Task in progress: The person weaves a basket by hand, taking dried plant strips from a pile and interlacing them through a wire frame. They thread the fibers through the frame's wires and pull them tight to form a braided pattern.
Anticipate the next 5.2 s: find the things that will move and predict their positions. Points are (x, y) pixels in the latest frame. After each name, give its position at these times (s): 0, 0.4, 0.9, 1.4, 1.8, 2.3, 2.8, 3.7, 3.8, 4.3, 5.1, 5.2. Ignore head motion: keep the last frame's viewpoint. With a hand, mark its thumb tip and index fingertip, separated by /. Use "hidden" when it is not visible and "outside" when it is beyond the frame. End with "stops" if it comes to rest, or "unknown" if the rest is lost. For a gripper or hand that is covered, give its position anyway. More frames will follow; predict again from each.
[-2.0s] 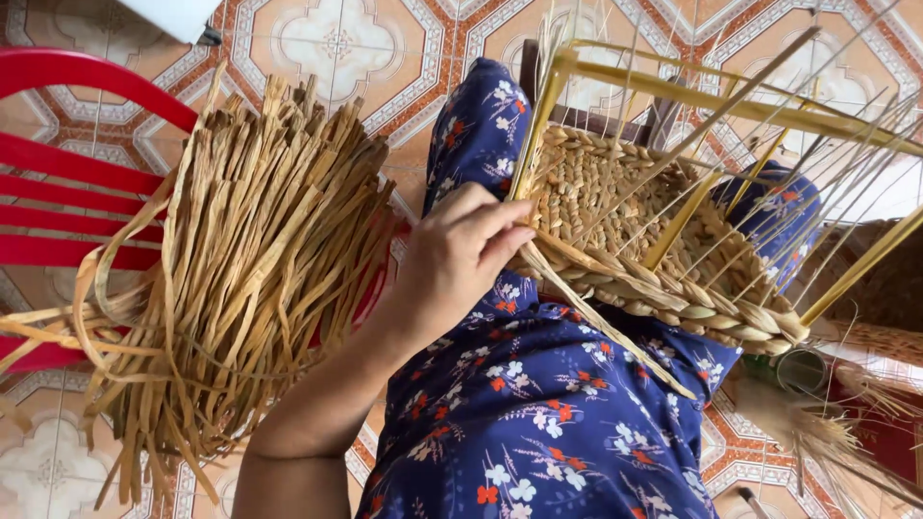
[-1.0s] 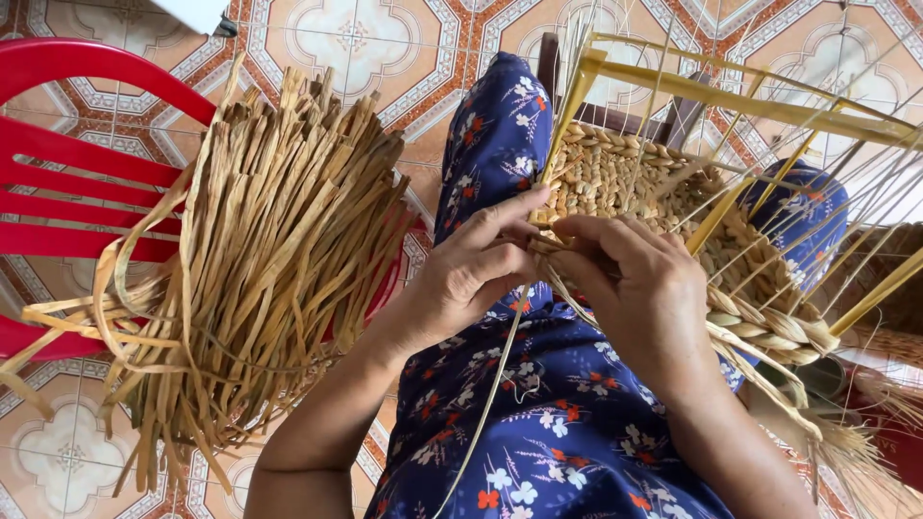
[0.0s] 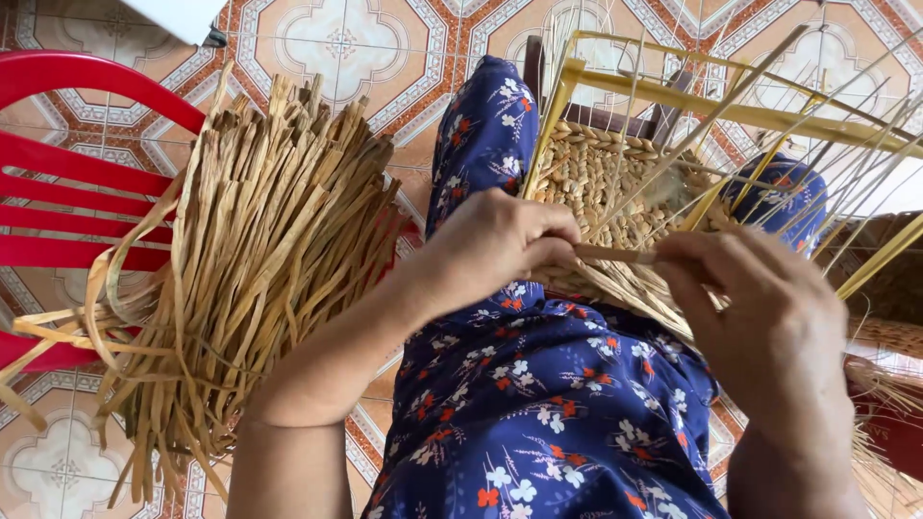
woven basket on yellow wire frame: (656, 213) (660, 215) (665, 212) (668, 217) (673, 219) (669, 220) (661, 211) (673, 220) (674, 222) (664, 219) stops
left hand: (572, 258)/(573, 250) (555, 239)/(549, 230) (548, 240)/(549, 223) (558, 235)/(553, 222) (554, 244)/(557, 226) (575, 243)/(586, 240) (545, 218)/(537, 203) (584, 250)/(579, 232) (581, 249)/(577, 233) (582, 249)/(601, 225) (600, 237)/(611, 230) (579, 222)/(581, 210)
right hand: (654, 280)/(661, 266) (684, 273)/(693, 247) (613, 204)/(647, 154) (871, 276)/(871, 253) (612, 238)/(613, 219) (641, 303)/(649, 259) (594, 336)/(634, 285) (637, 279)/(654, 219) (646, 254)/(685, 176) (726, 251)/(713, 259) (657, 299)/(677, 284) (639, 329)/(664, 301)

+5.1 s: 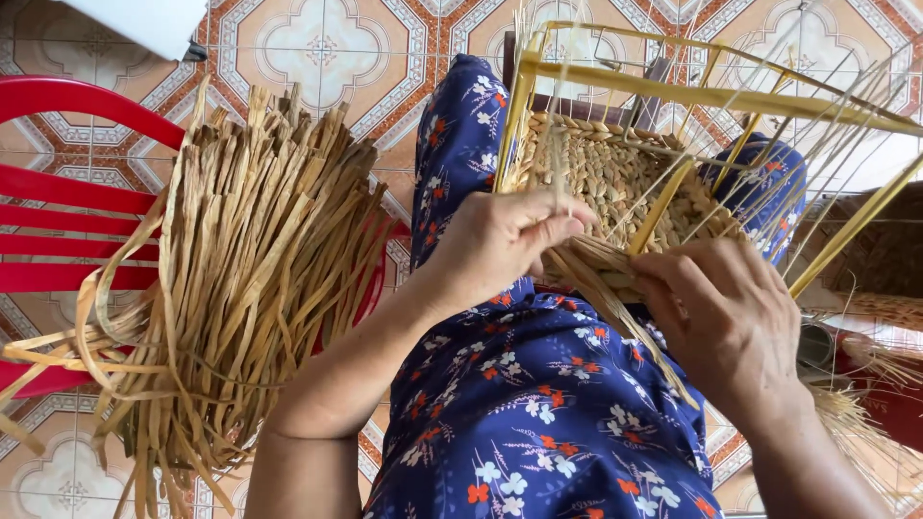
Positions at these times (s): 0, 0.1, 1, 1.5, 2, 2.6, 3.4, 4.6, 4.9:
left hand: (573, 228)/(584, 221) (549, 215)/(550, 203) (583, 224)/(571, 210) (588, 251)/(572, 245) (597, 242)/(593, 235) (587, 226)/(587, 219) (620, 277)/(612, 259) (611, 228)/(620, 223) (437, 176)/(465, 164)
right hand: (633, 285)/(651, 269) (617, 316)/(638, 286) (592, 326)/(598, 313) (657, 278)/(657, 266) (652, 296)/(639, 284) (644, 293)/(665, 268) (703, 313)/(734, 304) (698, 237)/(682, 214) (784, 280)/(760, 270)

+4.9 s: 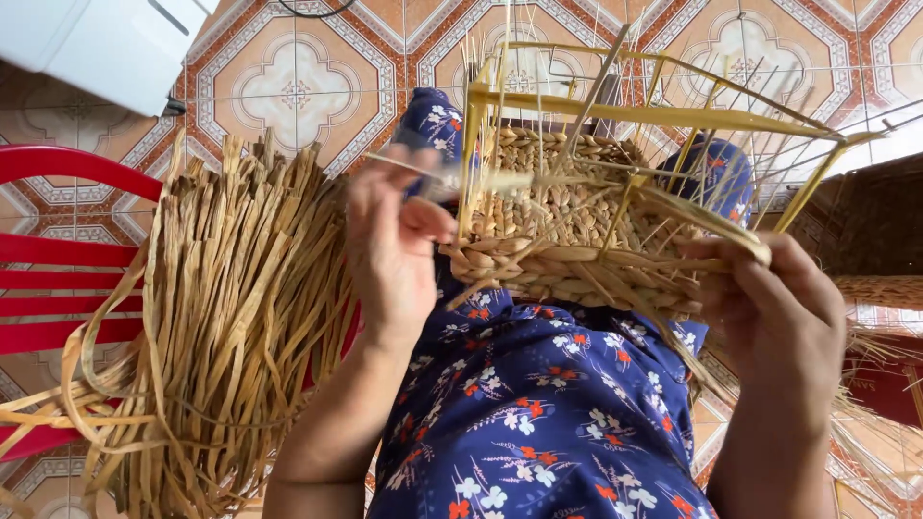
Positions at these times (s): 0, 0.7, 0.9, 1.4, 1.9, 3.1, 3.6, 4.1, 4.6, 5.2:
left hand: (394, 193)/(419, 179) (560, 286)/(561, 240) (551, 266)/(555, 232) (588, 264)/(610, 256) (580, 259)/(596, 241) (612, 254)/(605, 245) (609, 263)/(612, 250) (629, 259)/(624, 255) (640, 251)/(645, 243) (647, 285)/(642, 270)
right hand: (737, 258)/(715, 251) (763, 325)/(749, 323) (915, 322)/(883, 330) (761, 379)/(731, 358) (646, 242)/(641, 228) (705, 347)/(705, 323) (650, 274)/(658, 233) (715, 300)/(765, 270) (738, 324)/(740, 310) (739, 315)/(753, 303)

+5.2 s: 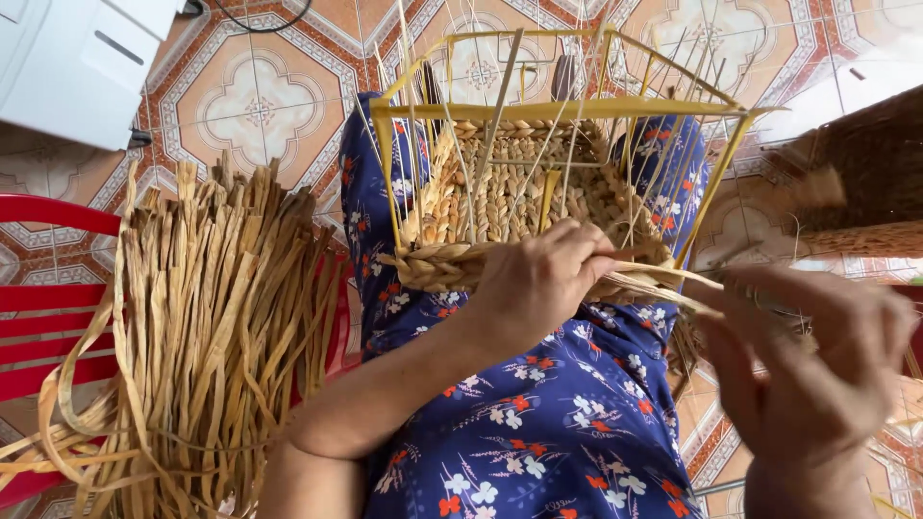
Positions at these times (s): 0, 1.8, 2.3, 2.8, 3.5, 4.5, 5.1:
long dried plant strip: hidden hidden (220, 266) (204, 240) (672, 329) (790, 299) (814, 294)
left hand: (610, 271)/(602, 258) (215, 236)/(205, 231) (234, 254)/(214, 257) (215, 229)/(199, 232) (519, 321)/(520, 286) (641, 293)/(636, 247) (597, 257)/(593, 243)

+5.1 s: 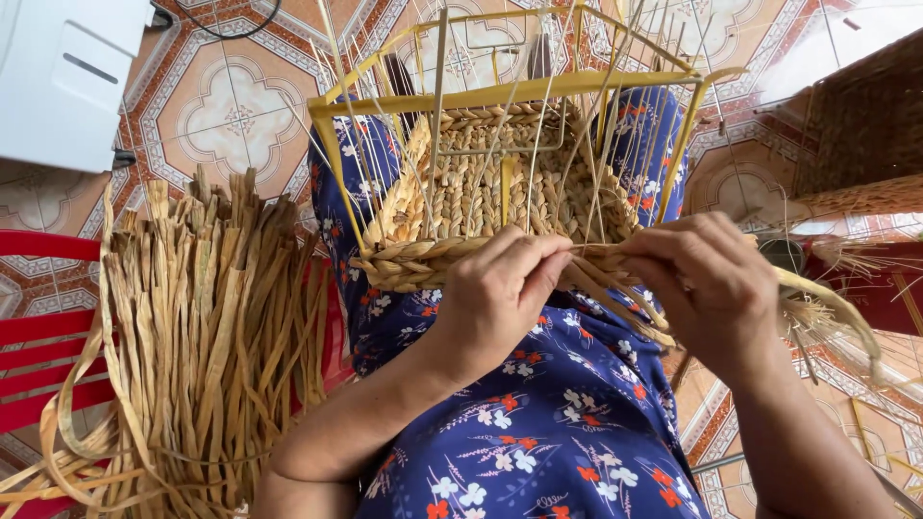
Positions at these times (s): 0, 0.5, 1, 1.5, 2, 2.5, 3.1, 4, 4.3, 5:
long dried plant strip: (790, 280) (788, 311) (794, 326) (684, 278) (692, 344) (650, 355) (646, 352) (730, 133) (871, 146) (668, 154)
left hand: (569, 257)/(563, 243) (566, 272)/(563, 263) (568, 251)/(559, 240) (617, 278)/(615, 262) (587, 263)/(591, 246) (617, 248)/(616, 241) (563, 256)/(563, 236) (643, 282)/(625, 271) (636, 233)/(626, 210) (576, 179)/(610, 191)
right hand: (623, 260)/(630, 245) (606, 253)/(610, 227) (593, 290)/(616, 261) (685, 292)/(684, 266) (647, 225)/(637, 216) (694, 284)/(694, 229) (708, 300)/(714, 292) (664, 224)/(660, 203) (665, 209)/(664, 193) (704, 231)/(679, 218)

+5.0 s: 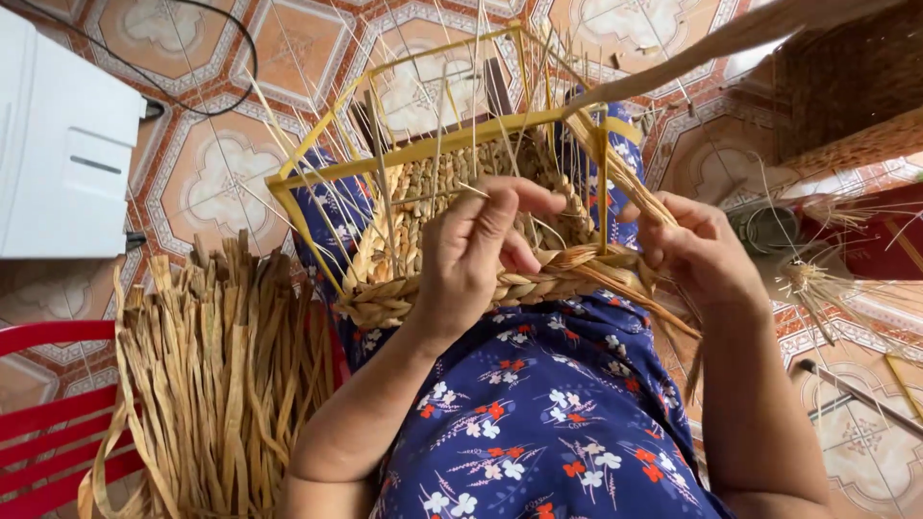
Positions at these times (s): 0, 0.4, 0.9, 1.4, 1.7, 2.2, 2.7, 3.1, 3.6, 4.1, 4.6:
woven basket on yellow wire frame: (469, 202) (464, 204) (455, 204) (458, 200) (451, 198) (445, 202) (441, 202) (446, 200) (446, 203) (337, 152) (497, 204)
long dried plant strip: (613, 151) (601, 130) (710, 214) (737, 229) (677, 232) (674, 232) (645, 234) (637, 240) (639, 238) (497, 74) (441, 396)
left hand: (503, 200)/(542, 204) (557, 272)/(570, 252) (568, 262)/(589, 225) (577, 248)/(593, 234) (575, 253)/(586, 236) (573, 260)/(583, 251) (570, 249)/(584, 237) (575, 249)/(592, 231) (603, 251)/(591, 234) (360, 115)/(330, 129) (326, 286)/(319, 257)
right hand: (660, 221)/(637, 211) (682, 182)/(665, 174) (842, 184)/(804, 174) (619, 300)/(647, 224) (666, 165)/(668, 137) (596, 84)/(593, 87) (660, 132)/(650, 121) (622, 294)/(643, 240) (629, 228)/(618, 217) (647, 199)/(645, 170) (700, 191)/(689, 170)

